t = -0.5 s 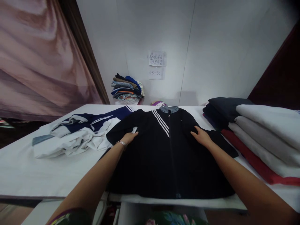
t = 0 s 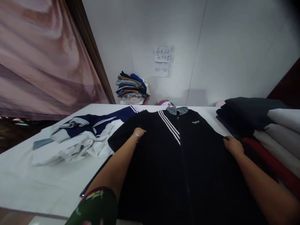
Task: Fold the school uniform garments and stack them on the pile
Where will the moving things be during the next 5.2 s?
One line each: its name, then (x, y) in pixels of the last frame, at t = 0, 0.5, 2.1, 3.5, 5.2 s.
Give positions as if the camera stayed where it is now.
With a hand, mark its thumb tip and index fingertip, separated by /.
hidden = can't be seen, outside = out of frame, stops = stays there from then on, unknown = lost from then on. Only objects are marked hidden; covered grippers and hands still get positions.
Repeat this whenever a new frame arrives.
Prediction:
black zip jacket with white stripes and grey collar: (182, 156) (180, 157) (181, 158) (180, 154) (175, 146)
right hand: (223, 138)/(223, 136) (222, 137)/(224, 136) (247, 142)/(244, 136) (196, 128)/(194, 126) (186, 109)/(187, 108)

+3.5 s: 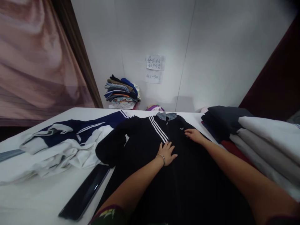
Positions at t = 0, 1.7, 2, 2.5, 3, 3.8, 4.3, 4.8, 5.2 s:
black zip jacket with white stripes and grey collar: (171, 159) (166, 152) (165, 151) (165, 151) (166, 151) (166, 151) (167, 157) (167, 162) (168, 160)
left hand: (177, 155)/(175, 146) (177, 156)/(175, 146) (177, 156)/(175, 147) (177, 156)/(175, 146) (177, 156)/(175, 147) (177, 155)/(174, 147) (177, 154)/(175, 147) (176, 155)/(174, 147) (187, 197)/(188, 181)
right hand: (185, 134)/(183, 132) (176, 116)/(177, 115) (167, 117)/(167, 116) (163, 119)/(161, 118) (157, 125)/(157, 122) (169, 126)/(171, 123) (191, 167)/(189, 157) (242, 197)/(237, 185) (245, 180)/(238, 168)

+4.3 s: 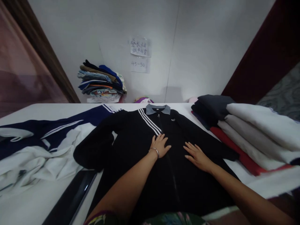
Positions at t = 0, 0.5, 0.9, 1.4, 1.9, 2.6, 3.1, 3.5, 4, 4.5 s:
black zip jacket with white stripes and grey collar: (162, 150) (162, 155) (163, 153) (169, 161) (164, 156) (175, 158) (157, 161) (152, 159) (153, 159) (151, 157)
left hand: (171, 146)/(168, 138) (170, 146)/(168, 139) (184, 186)/(184, 171) (189, 149)/(191, 149) unknown
right hand: (186, 156)/(183, 147) (231, 175)/(225, 166) (231, 160)/(226, 150) (222, 162)/(211, 157) (228, 171)/(226, 159) (218, 185)/(206, 161) (167, 197)/(157, 178) (171, 164)/(168, 152) (183, 129)/(176, 131) (182, 153)/(176, 153)

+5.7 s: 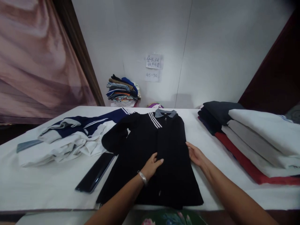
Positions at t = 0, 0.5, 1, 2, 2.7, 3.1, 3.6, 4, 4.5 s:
left hand: (166, 161)/(164, 155) (163, 136)/(160, 134) unknown

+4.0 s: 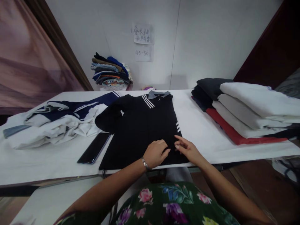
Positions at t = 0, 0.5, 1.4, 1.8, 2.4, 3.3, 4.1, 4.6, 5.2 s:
left hand: (170, 151)/(167, 152) (178, 162)/(176, 149) (173, 159)/(172, 147) (160, 139)/(158, 129) (167, 137)/(165, 127) unknown
right hand: (177, 146)/(174, 136) (175, 140)/(172, 130) (166, 142)/(165, 134) (162, 132)/(163, 124) (166, 108)/(169, 104) (161, 99)/(165, 96) (164, 111)/(166, 109) (169, 139)/(169, 132) (170, 149)/(169, 136)

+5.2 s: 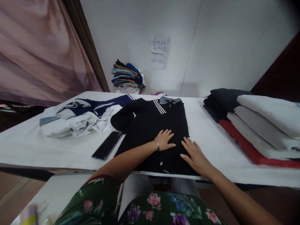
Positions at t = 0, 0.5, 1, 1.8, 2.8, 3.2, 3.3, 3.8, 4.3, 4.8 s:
left hand: (176, 146)/(174, 134) (152, 128)/(151, 122) (121, 122)/(115, 119) (117, 108)/(116, 105) (149, 132)/(146, 131) (148, 131)/(148, 131) (146, 134)/(145, 133) (134, 141)/(132, 137) (131, 140)/(126, 132) (139, 141)/(140, 133)
right hand: (180, 157)/(179, 144) (178, 157)/(175, 145) (173, 161)/(169, 149) (173, 161)/(170, 150) (167, 138)/(164, 130) (156, 133)/(156, 124) (154, 135)/(153, 127) (147, 141)/(147, 133) (170, 103)/(169, 96) (192, 64)/(193, 55)

